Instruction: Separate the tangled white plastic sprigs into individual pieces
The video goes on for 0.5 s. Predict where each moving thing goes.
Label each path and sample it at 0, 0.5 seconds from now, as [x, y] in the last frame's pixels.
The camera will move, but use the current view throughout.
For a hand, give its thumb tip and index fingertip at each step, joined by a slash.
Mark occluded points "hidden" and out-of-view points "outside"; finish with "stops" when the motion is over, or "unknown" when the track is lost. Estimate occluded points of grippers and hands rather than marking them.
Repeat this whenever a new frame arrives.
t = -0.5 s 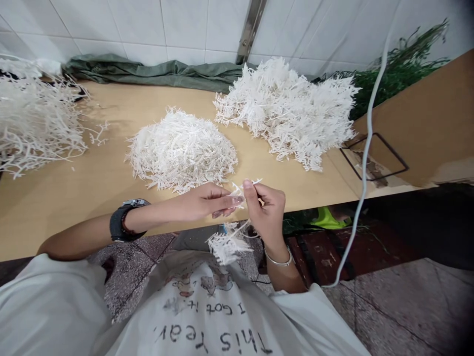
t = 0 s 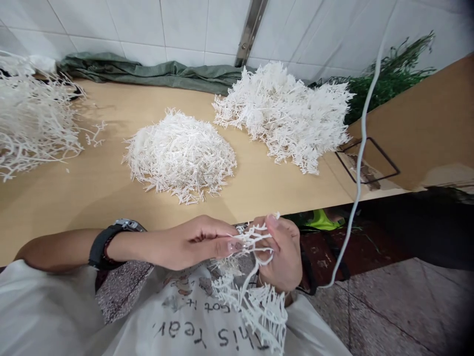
tangled white plastic sprig cluster: [252, 292] [246, 213]
small white plastic sprig: [243, 240] [211, 189]
left hand: [245, 244]/[220, 254] [200, 195]/[180, 218]
right hand: [260, 215]/[269, 249] [290, 204]/[280, 224]

